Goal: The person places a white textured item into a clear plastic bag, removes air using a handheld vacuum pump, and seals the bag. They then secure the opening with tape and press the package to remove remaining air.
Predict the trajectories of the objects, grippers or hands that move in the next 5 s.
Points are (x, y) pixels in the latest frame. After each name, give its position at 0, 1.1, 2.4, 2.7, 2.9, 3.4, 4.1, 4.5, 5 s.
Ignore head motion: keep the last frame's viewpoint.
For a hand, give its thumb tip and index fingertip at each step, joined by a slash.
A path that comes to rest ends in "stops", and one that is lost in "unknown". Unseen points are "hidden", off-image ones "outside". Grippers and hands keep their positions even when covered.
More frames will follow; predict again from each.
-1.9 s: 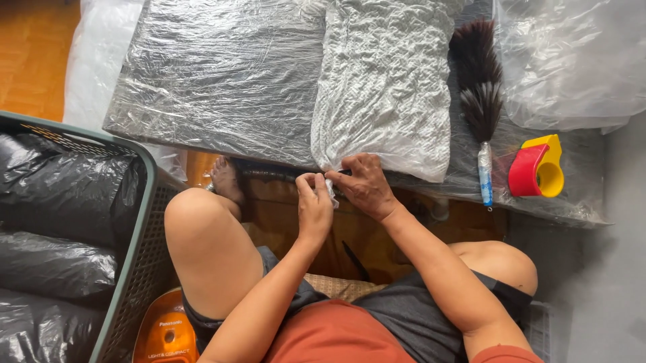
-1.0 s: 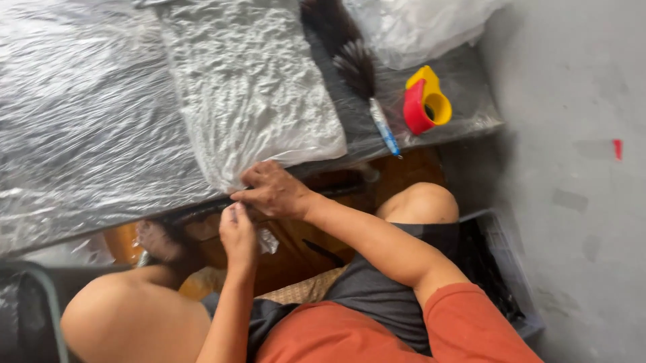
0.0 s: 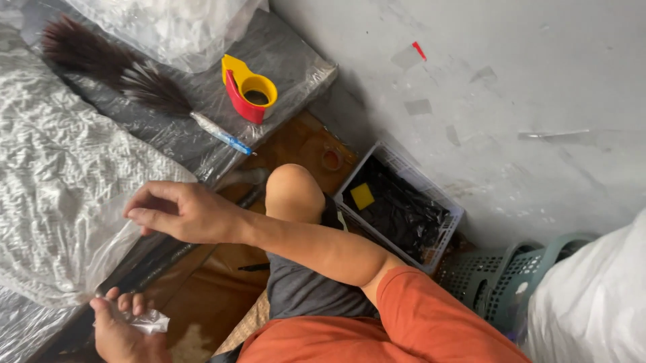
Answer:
white textured pillow in clear plastic bag: (66, 182) (104, 204) (29, 178) (52, 198) (77, 197) (54, 199) (58, 196) (50, 209) (50, 216)
strip of clear tape: (555, 135) (566, 146) hidden hidden hidden (89, 346) (106, 333) (112, 335) (134, 330)
left hand: (93, 302)/(113, 296) (102, 310)/(121, 293) (118, 305)/(137, 301) (123, 298)/(132, 298) (131, 298)/(141, 293) (135, 301)/(151, 291) (132, 295)/(154, 295) (124, 301)/(145, 306) (123, 307)/(141, 315)
right hand: (136, 218)/(131, 219) (549, 146)/(552, 145) (551, 145)/(551, 147) unknown

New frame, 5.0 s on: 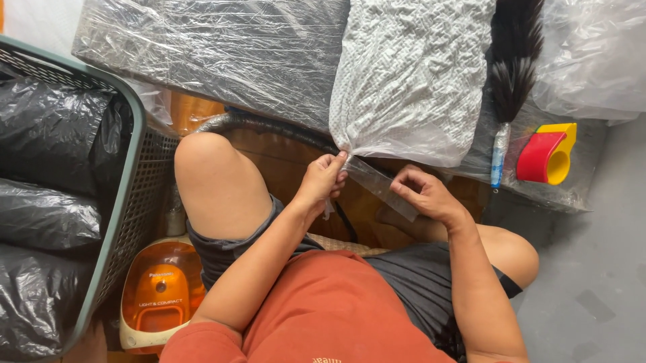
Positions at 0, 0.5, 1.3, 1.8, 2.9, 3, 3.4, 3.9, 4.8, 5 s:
white textured pillow in clear plastic bag: (412, 66) (413, 68) (411, 64) (414, 62) (413, 78) (413, 80) (415, 82) (413, 87) stops
strip of clear tape: (378, 186) (355, 165) (322, 154) (298, 168) (382, 196) (381, 197) (381, 198) (386, 192) stops
left hand: (345, 150)/(341, 166) (346, 158)/(342, 171) (346, 162)/(344, 169) (342, 170)/(348, 174) (363, 180)/(359, 179) stops
right hand: (393, 185)/(391, 186) (359, 162)/(359, 159) (346, 190)/(353, 195) (288, 153)/(289, 145) (406, 195)/(402, 178) (397, 200)/(401, 182) (395, 209)/(399, 197) (414, 205)/(409, 198) (415, 206)/(434, 186) (416, 207)/(422, 194)

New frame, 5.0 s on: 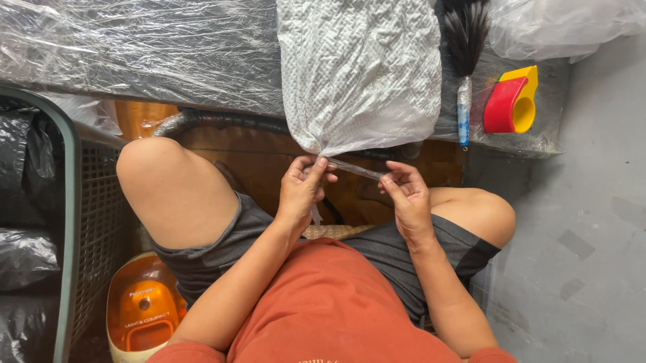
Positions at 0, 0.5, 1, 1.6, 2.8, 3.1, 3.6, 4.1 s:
white textured pillow in clear plastic bag: (358, 55) (359, 57) (360, 56) (360, 25) (355, 36) (359, 39) (358, 41) (361, 62)
strip of clear tape: (355, 169) (353, 170) (355, 173) (349, 166) (284, 150) (284, 152) (340, 159) (320, 160)
right hand: (385, 179)/(390, 164) (377, 180)/(377, 169) (381, 181)/(375, 165) (376, 169)/(371, 191) (282, 164)/(288, 179) (321, 170)/(329, 166) (350, 162)/(345, 155) (311, 154)/(309, 164)

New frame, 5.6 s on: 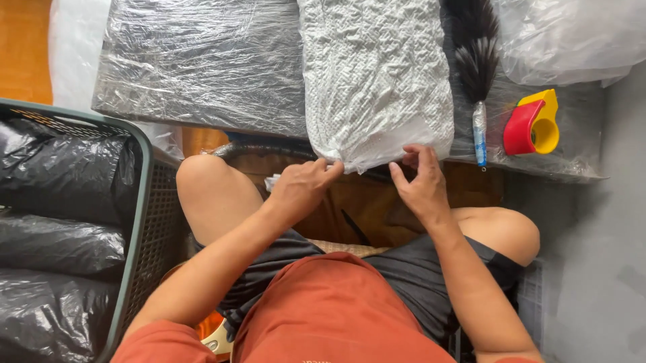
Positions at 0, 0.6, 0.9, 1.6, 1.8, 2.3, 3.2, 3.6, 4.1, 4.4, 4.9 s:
white textured pillow in clear plastic bag: (376, 71) (380, 57) (373, 61) (373, 55) (373, 52) (371, 47) (368, 30) (369, 28) (367, 31) (367, 28) (354, 62)
left hand: (321, 179)/(336, 170) (336, 142)/(348, 147) (350, 156)/(353, 151) (345, 173)/(353, 138) (344, 143)/(354, 130) (344, 133)/(341, 122) (349, 117)/(350, 79) (360, 101)/(353, 66) (334, 112)/(352, 64) (335, 102)/(346, 66) (320, 143)/(337, 87)
right hand: (391, 167)/(406, 150) (398, 153)/(397, 150) (395, 159)/(396, 153) (396, 158)/(396, 152) (397, 156)/(397, 151) (378, 160)/(393, 128) (351, 116)/(345, 85) (348, 104)/(350, 76) (393, 109)/(391, 78) (395, 94)/(389, 54) (385, 135)/(370, 95)

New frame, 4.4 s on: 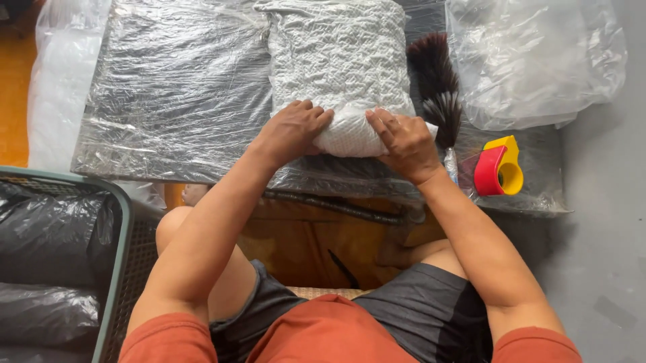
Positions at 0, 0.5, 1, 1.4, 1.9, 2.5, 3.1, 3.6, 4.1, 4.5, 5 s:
white textured pillow in clear plastic bag: (343, 86) (334, 118) (333, 112) (334, 98) (332, 85) (336, 82) (342, 133) (340, 128) (340, 123) (344, 115) (342, 111)
left hand: (317, 151)/(326, 119) (305, 193)/(319, 142) (327, 190)/(345, 136) (334, 162)/(333, 121) (340, 140)/(335, 111) (335, 137)/(330, 82) (348, 162)/(334, 130) (347, 143)/(333, 132) (354, 130)/(337, 97) (368, 114)/(341, 79) (365, 100)/(336, 82)
right hand: (373, 142)/(365, 110) (367, 182)/(351, 147) (364, 178)/(351, 141) (366, 161)/(353, 118) (354, 157)/(353, 93) (359, 136)/(353, 89) (364, 172)/(360, 136) (349, 168)/(347, 112) (358, 141)/(352, 108) (360, 109)/(353, 85) (356, 67)/(355, 73)

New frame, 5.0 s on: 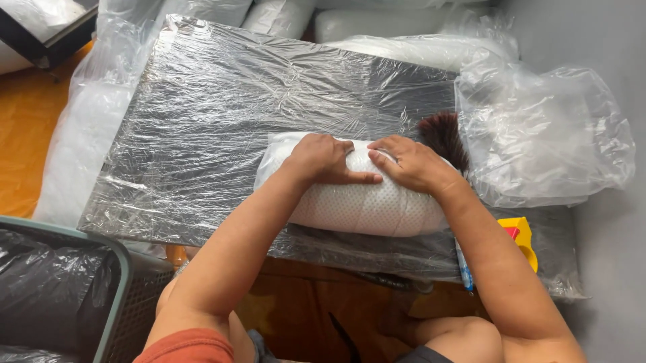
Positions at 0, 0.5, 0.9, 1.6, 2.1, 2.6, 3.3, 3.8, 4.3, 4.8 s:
white textured pillow in clear plastic bag: (353, 187) (354, 179) (350, 167) (350, 183) (351, 219) (354, 217) (354, 218) (353, 228) (361, 200) (357, 197)
left hand: (378, 181)/(349, 156) (382, 158)/(345, 142) (383, 135)/(347, 127) (381, 178)/(343, 148) (369, 194)/(363, 153) (358, 186)/(356, 167) (389, 200)/(356, 185) (353, 262)/(353, 200) (347, 236)/(369, 188) (342, 234)/(361, 188)
right hand: (370, 150)/(368, 150) (367, 133)/(369, 143) (367, 116)/(370, 122) (367, 142)/(373, 141) (358, 241)/(375, 197) (354, 249)/(376, 205) (357, 242)/(382, 191) (355, 255)/(383, 212) (353, 242)/(389, 195) (365, 247)/(377, 176)

